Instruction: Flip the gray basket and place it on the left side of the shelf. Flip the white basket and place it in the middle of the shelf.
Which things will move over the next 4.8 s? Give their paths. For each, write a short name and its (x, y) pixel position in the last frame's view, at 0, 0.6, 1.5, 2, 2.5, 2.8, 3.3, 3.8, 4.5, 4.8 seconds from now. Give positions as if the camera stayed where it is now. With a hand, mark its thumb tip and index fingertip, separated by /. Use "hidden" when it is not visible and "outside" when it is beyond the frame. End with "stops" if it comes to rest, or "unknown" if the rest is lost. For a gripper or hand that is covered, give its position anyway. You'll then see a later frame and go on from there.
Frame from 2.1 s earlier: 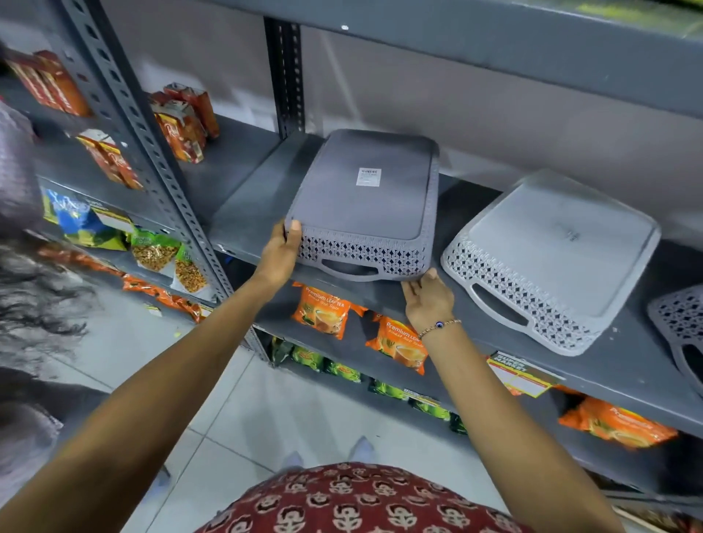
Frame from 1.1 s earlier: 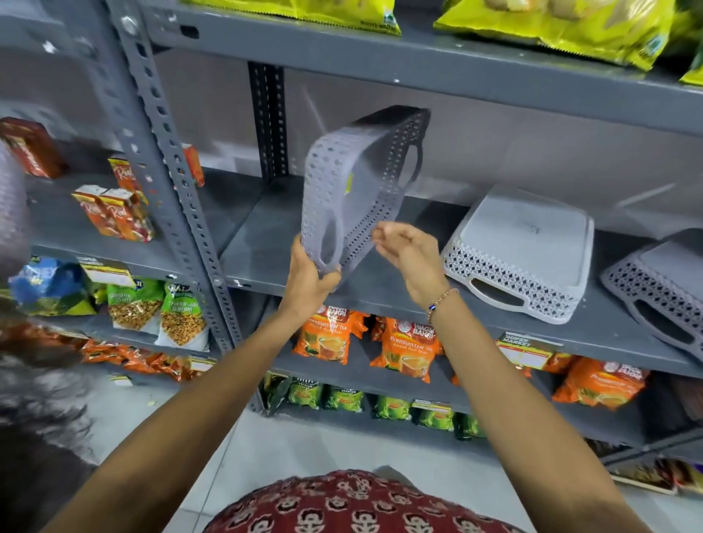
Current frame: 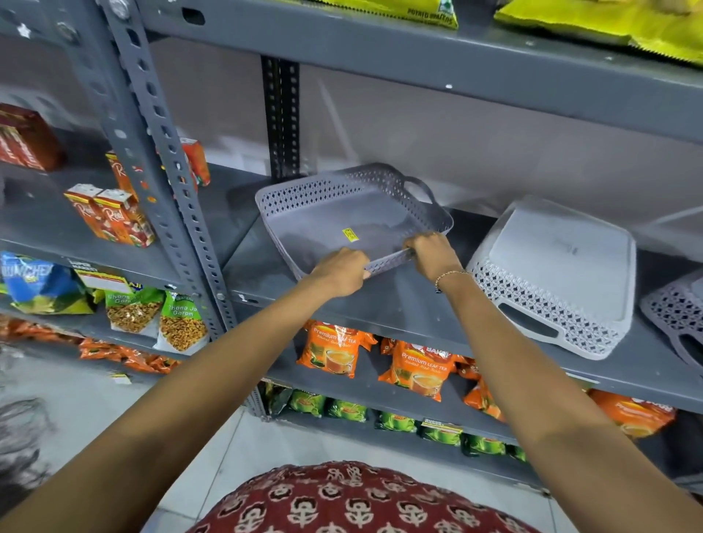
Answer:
gray perforated plastic basket: (353, 219) (355, 226) (308, 219) stops
white perforated plastic basket: (555, 274) (555, 274) (557, 271) (543, 269) (584, 255) (615, 228) (542, 256) (541, 264) (546, 267) (545, 270)
left hand: (362, 271)/(354, 275) (306, 269)/(295, 272) (537, 292)/(536, 239) (574, 346)/(567, 278) (622, 325)/(600, 261) (657, 298)/(612, 248) (515, 249)/(504, 262) (609, 291)/(569, 268) (543, 322)/(547, 323) (498, 306)/(504, 315)
right hand: (423, 254)/(408, 249) (375, 276)/(375, 277) (628, 300)/(615, 298) (605, 348)/(610, 348) (690, 315)/(675, 308) (646, 327)/(634, 306) (628, 314)/(609, 309) (622, 310)/(607, 307) (612, 322)/(583, 307) (582, 328)/(553, 310)

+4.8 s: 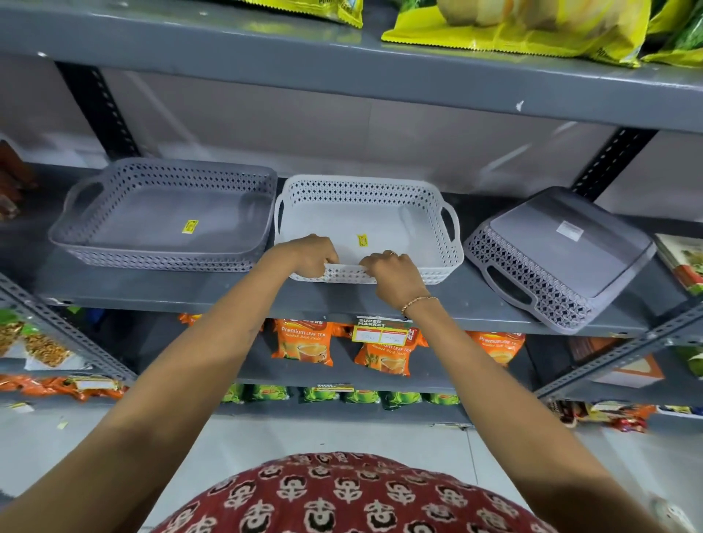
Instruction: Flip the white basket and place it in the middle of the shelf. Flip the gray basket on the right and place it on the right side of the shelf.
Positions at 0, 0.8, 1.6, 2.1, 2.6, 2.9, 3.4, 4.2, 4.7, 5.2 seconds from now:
gray perforated plastic basket: (560, 257) (560, 257) (556, 258) (552, 255) (550, 221) (534, 235) (535, 246) stops
left hand: (311, 268)/(325, 275) (387, 247)/(390, 248) (572, 338)/(574, 275) (562, 324)/(579, 266) (604, 202)/(588, 216) (522, 199)/(519, 222) (546, 228)/(502, 213) (527, 291)/(524, 296) (534, 270)/(509, 234) (436, 288)/(430, 279)
right hand: (386, 275)/(367, 263) (420, 242)/(411, 240) (651, 293)/(653, 286) (635, 299)/(644, 291) (621, 279)/(607, 249) (611, 284)/(585, 267) (613, 271)/(593, 270) (562, 291)/(561, 294) (556, 296)/(548, 284) (528, 296)/(519, 289)

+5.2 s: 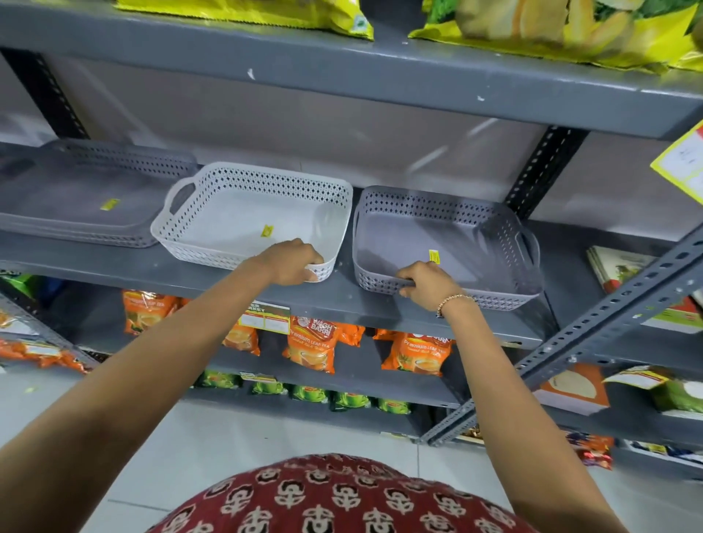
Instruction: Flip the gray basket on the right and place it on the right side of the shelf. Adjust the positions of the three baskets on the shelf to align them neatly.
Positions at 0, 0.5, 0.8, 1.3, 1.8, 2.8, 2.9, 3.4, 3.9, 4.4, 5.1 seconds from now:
white perforated plastic basket: (257, 220) (260, 220) (266, 213) (268, 217) (270, 214) (271, 216) (270, 216) (254, 215) stops
left hand: (312, 276)/(313, 267) (319, 272)/(323, 268) (323, 265)/(329, 260) (319, 270)/(323, 269) (321, 268)/(323, 270) (338, 274)/(337, 257) (337, 267)/(335, 249) (216, 223)/(224, 201) (130, 240)/(138, 212) (127, 241)/(117, 239) (145, 239)/(117, 235)
right hand: (404, 292)/(402, 284) (403, 284)/(395, 273) (408, 277)/(399, 264) (410, 282)/(400, 274) (409, 281)/(399, 269) (394, 275)/(397, 268) (394, 261)/(393, 258) (245, 240)/(243, 241) (185, 252)/(198, 231) (200, 248)/(205, 238) (202, 248)/(206, 245)

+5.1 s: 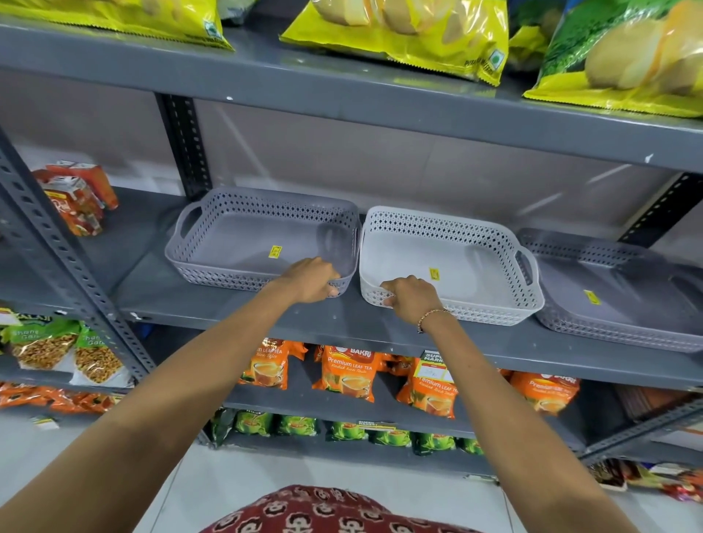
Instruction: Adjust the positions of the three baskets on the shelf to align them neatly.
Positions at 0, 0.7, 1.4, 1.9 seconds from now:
left hand: (334, 290)/(321, 289) (325, 288)/(316, 290) (329, 291)/(316, 292) (360, 283)/(352, 254)
right hand: (392, 299)/(388, 295) (393, 298)/(390, 296) (393, 298)/(390, 294) (387, 282)/(390, 282)

